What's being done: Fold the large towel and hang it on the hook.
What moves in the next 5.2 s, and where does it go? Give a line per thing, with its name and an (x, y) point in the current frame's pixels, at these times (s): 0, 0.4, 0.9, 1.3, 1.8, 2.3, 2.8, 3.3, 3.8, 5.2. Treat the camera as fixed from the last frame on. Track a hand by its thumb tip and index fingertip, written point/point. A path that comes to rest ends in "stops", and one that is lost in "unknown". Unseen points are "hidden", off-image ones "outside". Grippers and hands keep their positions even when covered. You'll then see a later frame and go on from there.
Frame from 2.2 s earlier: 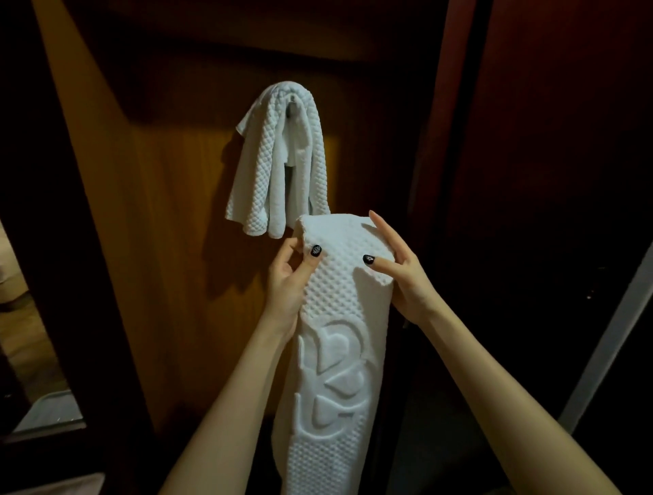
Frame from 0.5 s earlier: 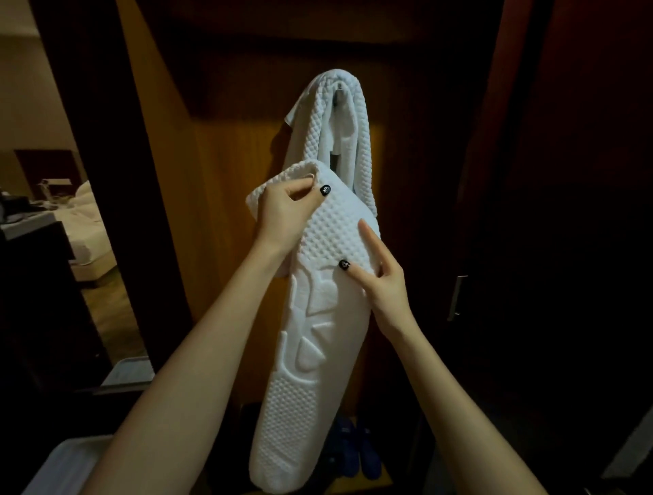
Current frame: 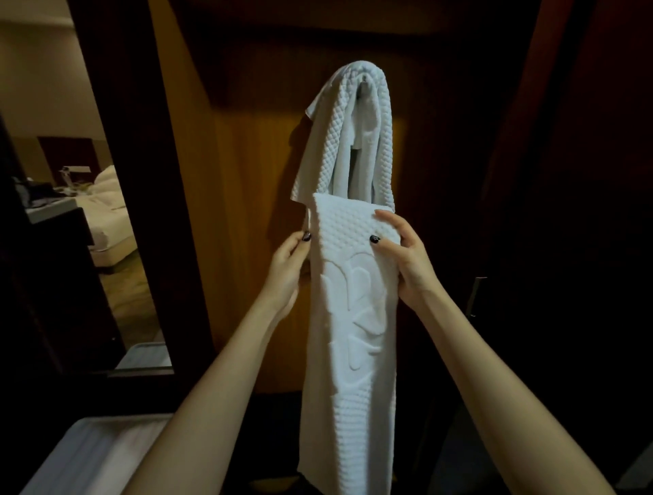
white textured towel with embossed logo: (357, 322) (376, 316) (392, 320) (392, 319) (383, 309) (391, 309) (387, 310) (378, 319) (393, 309) (369, 321)
left hand: (308, 239)/(321, 235) (339, 261)/(345, 251) (350, 279)/(360, 269) (353, 283)/(354, 275) (338, 282)/(348, 271) (376, 291)/(364, 293) (372, 260)/(372, 267) (363, 270)/(366, 274) (382, 287)/(371, 294) (338, 250)/(337, 252)
right hand: (368, 241)/(370, 215) (396, 243)/(396, 216) (410, 243)/(410, 216) (415, 243)/(416, 217) (404, 231)/(406, 205) (408, 230)/(411, 206) (424, 254)/(439, 225) (398, 286)/(425, 244) (407, 270)/(415, 239) (378, 272)/(379, 250)

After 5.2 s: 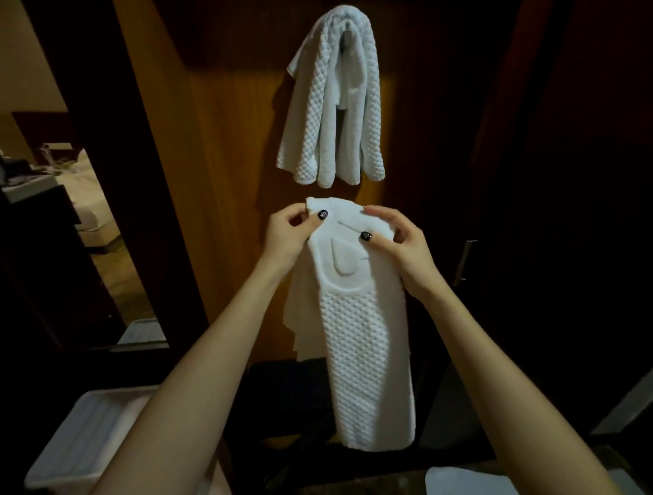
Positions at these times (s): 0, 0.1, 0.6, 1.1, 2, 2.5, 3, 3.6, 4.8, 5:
white textured towel with embossed logo: (354, 286) (355, 286) (365, 265) (383, 243) (399, 243) (416, 237) (409, 246) (397, 242) (373, 284) (374, 302)
left hand: (322, 214)/(321, 217) (320, 208)/(308, 208) (334, 225)/(325, 223) (349, 259)/(337, 268) (389, 289)/(378, 277) (403, 258)/(379, 272) (377, 267)/(372, 276) (364, 274)/(355, 236) (355, 239)/(368, 211) (358, 258)/(376, 238)
right hand: (362, 235)/(363, 212) (363, 231)/(361, 210) (389, 207)/(390, 181) (413, 180)/(420, 149) (425, 176)/(427, 150) (446, 163)/(451, 139) (434, 177)/(438, 149) (426, 179)/(430, 155) (422, 205)/(411, 195) (418, 230)/(383, 246)

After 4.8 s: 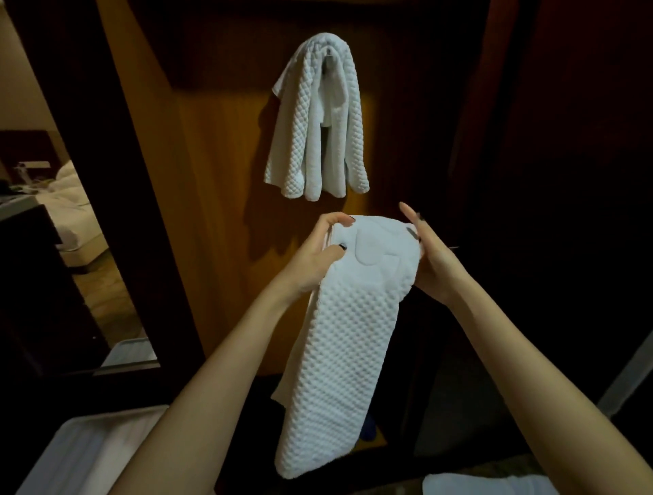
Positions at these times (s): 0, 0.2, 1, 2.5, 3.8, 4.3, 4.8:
white textured towel with embossed logo: (362, 291) (364, 308) (316, 250) (397, 238) (337, 14) (321, 15) (309, 15)
left hand: (344, 249)/(355, 222) (347, 267)/(363, 247) (284, 284)/(283, 264) (349, 300)/(342, 297) (263, 17)/(249, 12) (251, 3)/(242, 7) (247, 19)/(240, 23)
right hand: (404, 215)/(394, 206) (402, 238)/(370, 255) (329, 228)/(333, 194) (421, 234)/(429, 198) (404, 14)/(415, 3) (373, 7)/(381, 17) (363, 16)/(362, 12)

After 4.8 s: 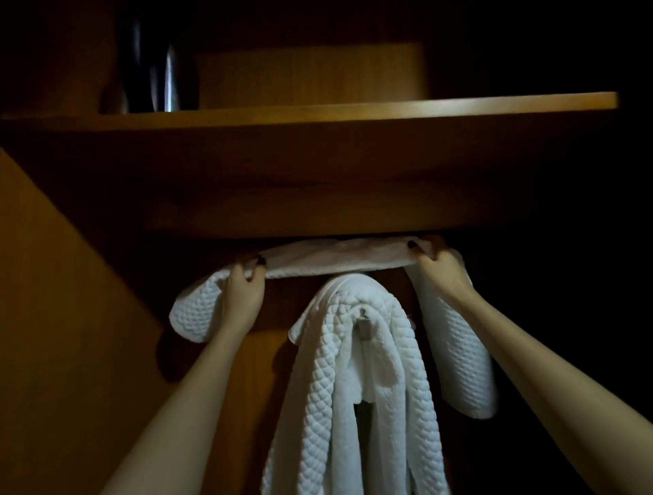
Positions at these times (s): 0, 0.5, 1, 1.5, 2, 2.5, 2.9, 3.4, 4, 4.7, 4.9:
white textured towel with embossed logo: (339, 254) (352, 269) (356, 266) (354, 270) (354, 275) (354, 280) (362, 307) outside stops
left hand: (258, 262)/(252, 264) (257, 336)/(255, 326) (303, 293)/(318, 278) (298, 347)/(301, 318) (290, 370)/(295, 349) (288, 381)/(304, 378) (317, 473)/(303, 417) outside unknown
right hand: (413, 246)/(411, 239) (419, 308)/(411, 299) (422, 308)/(403, 282) (400, 311)/(389, 277) (420, 359)/(414, 324) (435, 361)/(420, 344) (453, 459)/(448, 407) unknown

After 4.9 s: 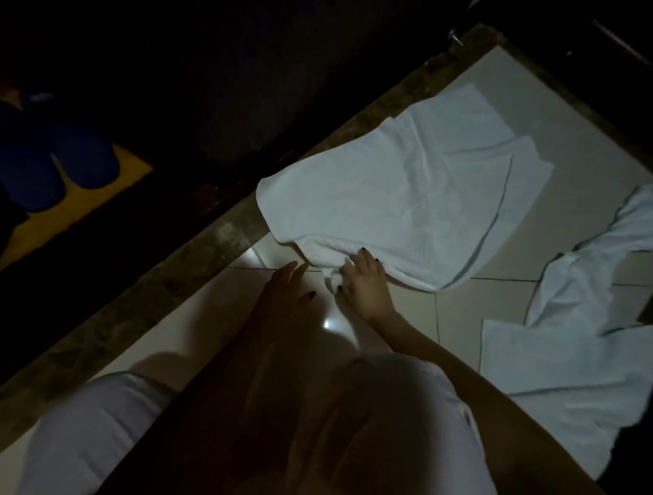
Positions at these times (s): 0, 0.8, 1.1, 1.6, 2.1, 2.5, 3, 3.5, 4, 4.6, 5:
white textured towel with embossed logo: (403, 194) (471, 183) hidden hidden hidden hidden hidden hidden hidden hidden hidden

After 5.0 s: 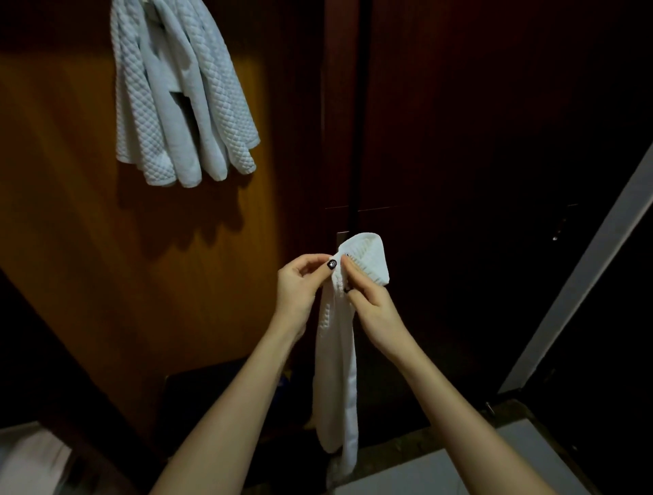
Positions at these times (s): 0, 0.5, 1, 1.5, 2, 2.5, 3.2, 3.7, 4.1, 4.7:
white textured towel with embossed logo: (337, 362) (329, 347) (319, 383) (341, 373) (360, 388) (361, 379) (343, 387) (341, 392) (336, 363) (374, 348)
left hand: (334, 262)/(335, 255) (309, 249)/(309, 243) (253, 261)/(254, 256) (277, 269)/(294, 265) (294, 278)/(308, 284) (344, 280)/(330, 255) (340, 270)/(344, 261) (326, 265)/(326, 257) (312, 241)/(317, 234) (356, 246)/(367, 224)
right hand: (347, 288)/(342, 255) (387, 318)/(383, 297) (381, 277)/(394, 285) (405, 280)/(390, 265) (427, 272)/(408, 273) (417, 294)/(401, 285) (351, 267)/(352, 263) (376, 277)/(383, 263) (368, 246)/(384, 257) (402, 185)/(407, 177)

